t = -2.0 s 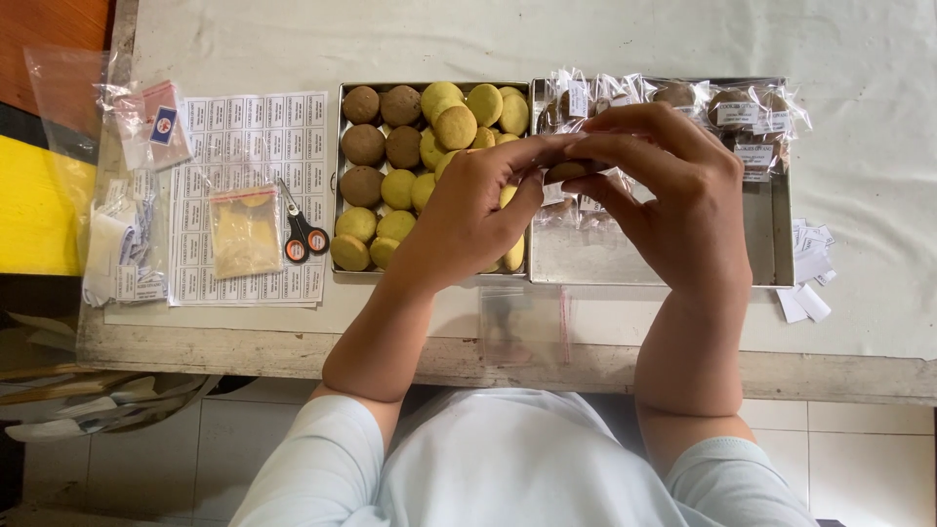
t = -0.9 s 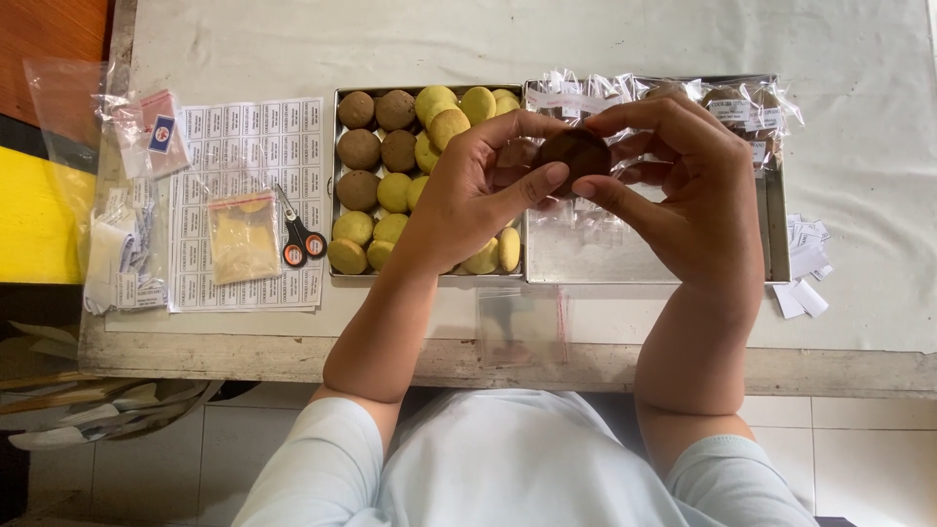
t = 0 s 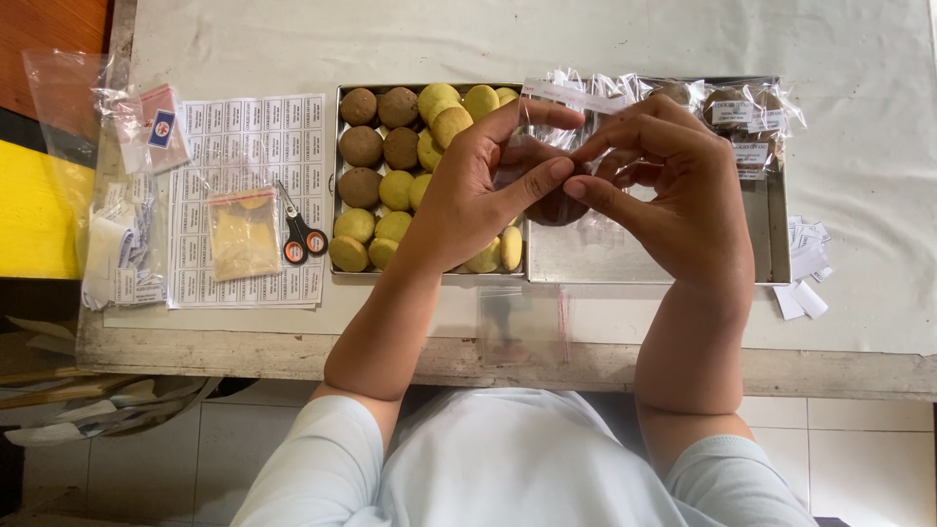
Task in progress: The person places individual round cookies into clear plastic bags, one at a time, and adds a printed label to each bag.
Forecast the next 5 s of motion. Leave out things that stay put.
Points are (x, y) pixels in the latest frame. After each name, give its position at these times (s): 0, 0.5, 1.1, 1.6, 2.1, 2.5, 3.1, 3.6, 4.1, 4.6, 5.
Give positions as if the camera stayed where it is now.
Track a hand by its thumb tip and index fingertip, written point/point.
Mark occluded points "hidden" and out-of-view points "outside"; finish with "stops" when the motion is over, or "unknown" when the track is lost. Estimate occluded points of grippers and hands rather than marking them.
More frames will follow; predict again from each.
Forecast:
round brown cookie: (556, 192) (549, 197) (543, 188) (599, 144) (585, 130) (565, 148) (562, 149) (571, 158) stops
clear plastic bag: (568, 151) (565, 162) (562, 149) (631, 131) (655, 109) (627, 133) (605, 109) (614, 115) (612, 118) stops
left hand: (572, 166)/(578, 125) (575, 165)/(584, 131) (554, 141)/(556, 112) (615, 218)/(611, 145) (603, 186)/(612, 129) (581, 175)/(582, 136) (559, 175)/(555, 108) (567, 189)/(548, 100) (567, 188)/(562, 151) stops
right hand: (564, 182)/(579, 155) (567, 186)/(591, 177) (546, 192)/(631, 67) (594, 128)/(733, 37) (609, 135)/(637, 104) (577, 219)/(666, 93) (565, 186)/(654, 107) (560, 199)/(602, 146) (564, 191)/(597, 147) (566, 190)/(601, 150) (565, 191)/(601, 157)

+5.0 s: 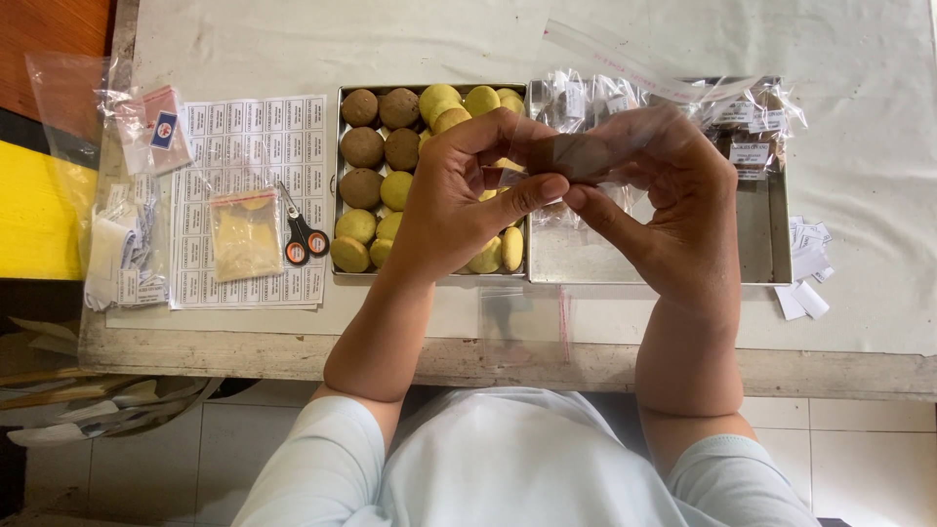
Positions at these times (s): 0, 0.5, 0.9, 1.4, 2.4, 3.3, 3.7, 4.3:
round brown cookie: (568, 157) (567, 158) (567, 162) (560, 165) (539, 158) (535, 177) (536, 185) (532, 186)
clear plastic bag: (608, 120) (607, 123) (604, 130) (597, 142) (564, 113) (558, 140) (559, 148) (557, 150)
left hand: (563, 188)/(556, 154) (565, 189)/(556, 158) (568, 198)/(562, 132) (563, 195)/(562, 149) (535, 177)/(524, 151) (534, 191)/(527, 173) (534, 202)/(527, 176) (529, 203)/(522, 177)
right hand: (565, 191)/(600, 157) (566, 193)/(596, 155) (563, 195)/(590, 161) (557, 199)/(585, 157) (890, 198)/(890, 171) (864, 253)/(873, 253) (840, 255)/(852, 259) (842, 226)/(860, 204)

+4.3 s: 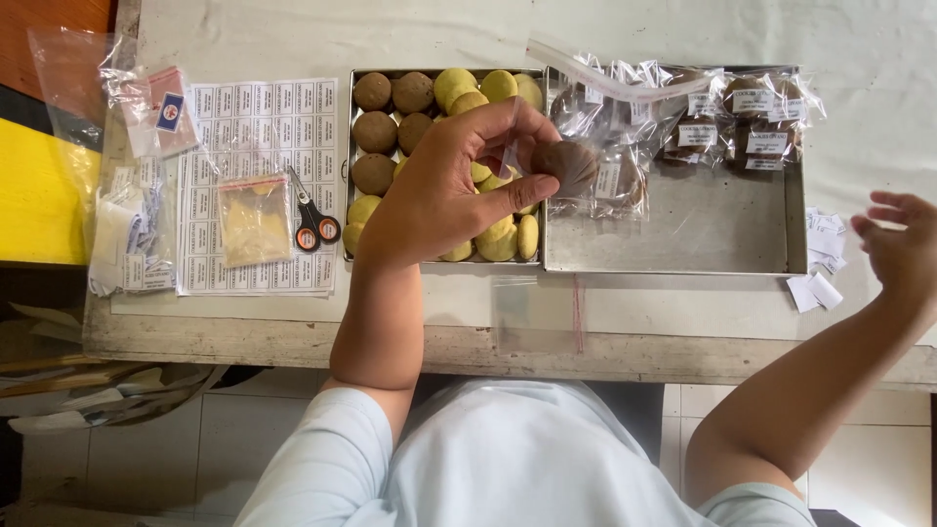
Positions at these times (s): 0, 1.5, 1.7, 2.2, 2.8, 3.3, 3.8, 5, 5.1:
round brown cookie: (565, 167) (585, 177) (592, 182) (611, 193) (604, 197) (600, 198) (605, 202) (605, 188) (606, 188)
clear plastic bag: (593, 130) (625, 147) (633, 153) (656, 170) (649, 177) (648, 179) (646, 186) (662, 158) (663, 158)
white printed label: hidden (795, 106) (771, 105) (684, 133) (678, 142) (670, 152) (631, 189) stops
left hand: (562, 185)/(555, 159) (582, 193)/(582, 163) (590, 202)/(591, 171) (617, 208)/(612, 183) (607, 210)/(615, 189) (601, 208)/(610, 185) (611, 212)/(607, 197) (608, 194)/(617, 168) (611, 194)/(619, 169)
right hand: (853, 220)/(872, 197) (849, 81)/(859, 86) (804, 87)/(865, 46) (716, 149)/(725, 132) (713, 157)/(738, 135) (710, 160)/(729, 142) (673, 185)/(676, 161) (797, 174)/(670, 158) (790, 176)/(661, 163)

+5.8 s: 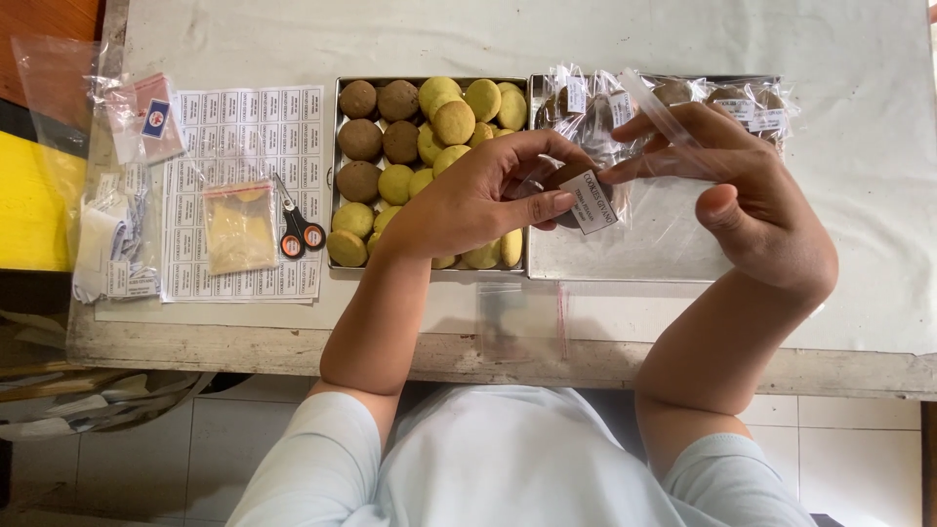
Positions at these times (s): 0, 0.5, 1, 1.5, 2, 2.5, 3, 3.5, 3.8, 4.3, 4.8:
round brown cookie: (577, 195) (582, 195) (583, 194) (581, 194) (579, 193) (583, 169) (566, 148) (570, 152) (565, 154) (567, 149) (566, 144)
clear plastic bag: (625, 170) (623, 170) (622, 169) (615, 178) (614, 174) (613, 145) (584, 123) (589, 111) (585, 107) (585, 107) (575, 124)
white printed label: (589, 202) (583, 212) (583, 217) (581, 225) (577, 221) (575, 198) (568, 173) (578, 172) (573, 175) (573, 171) (568, 169)
left hand: (575, 202)/(593, 174) (575, 217)/(596, 173) (575, 214)/(599, 177) (577, 222)/(600, 177) (569, 206)/(592, 173) (559, 176)/(582, 149) (539, 125)/(556, 100) (539, 123)/(512, 59) (524, 122)/(543, 118) (545, 141)/(547, 113) (540, 133)/(538, 111)
right hand: (715, 202)/(613, 176) (686, 202)/(592, 178) (703, 203)/(603, 183) (670, 211)/(581, 203) (659, 209)/(581, 189) (620, 181)/(664, 96) (599, 134)/(632, 132) (617, 115)/(660, 85) (643, 109)/(680, 96) (596, 146)/(620, 111) (599, 122)/(622, 102)

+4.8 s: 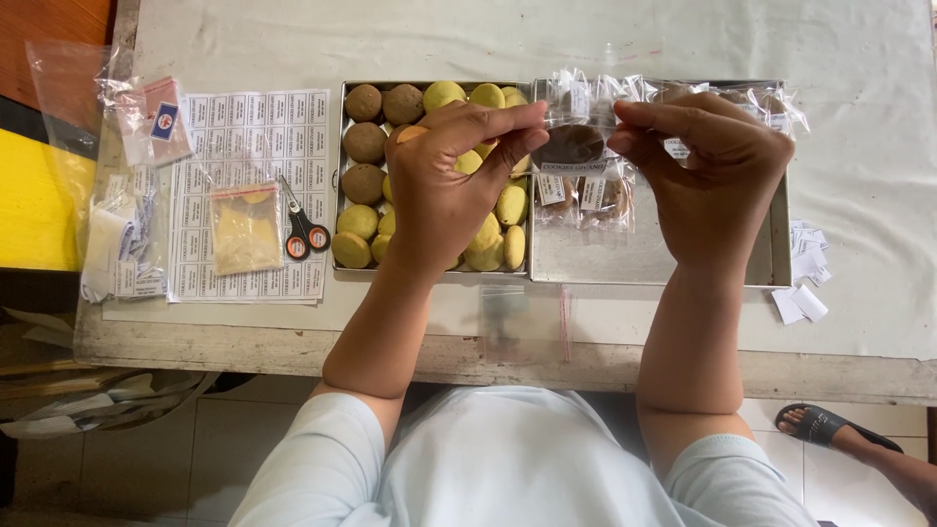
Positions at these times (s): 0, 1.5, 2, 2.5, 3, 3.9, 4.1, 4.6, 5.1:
round brown cookie: (570, 145) (583, 141) (587, 145) (593, 167) (595, 180) (603, 188) stops
clear plastic bag: (578, 124) (591, 144) (593, 150) (590, 173) (594, 183) (603, 192) stops
white printed label: (571, 170) (583, 173) (584, 178) (582, 196) (586, 193) (593, 188) stops
left hand: (543, 134)/(542, 111) (579, 182)/(553, 86) (576, 183)/(556, 75) (574, 169)/(527, 40) (522, 118)/(474, 20) (508, 114)/(483, 36) (509, 115)/(489, 44) (518, 124)/(505, 56) (534, 154)/(543, 105)
right hand: (603, 123)/(625, 103) (627, 110)/(651, 133) (615, 116)/(629, 115) (588, 185)/(598, 110) (560, 172)/(581, 143) (537, 243)/(536, 215) (510, 332)/(494, 292) (507, 323)/(510, 312) (520, 296)/(529, 300)

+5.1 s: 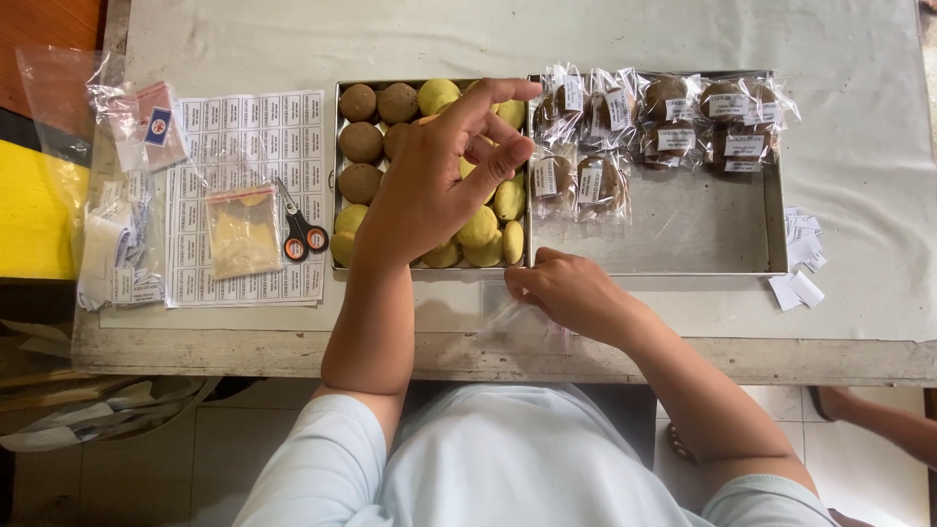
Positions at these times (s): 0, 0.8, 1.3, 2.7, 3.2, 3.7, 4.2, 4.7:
clear plastic bag: (527, 315) (541, 177) (540, 149) (561, 122) (558, 132) (558, 125) (436, 83) (416, 84)
left hand: (529, 148)/(537, 100) (562, 212)/(568, 125) (544, 150)/(513, 79) (566, 158)/(549, 126) (556, 136)/(558, 135) (551, 135)/(545, 138) (419, 63)/(410, 76) (400, 63)/(395, 78)
right hand: (518, 292)/(527, 297) (552, 175)/(566, 153) (591, 125)/(638, 83) (548, 173)/(572, 151) (553, 174)/(575, 169) (530, 173)/(533, 155) (539, 117)/(535, 100) (456, 186)/(463, 155)

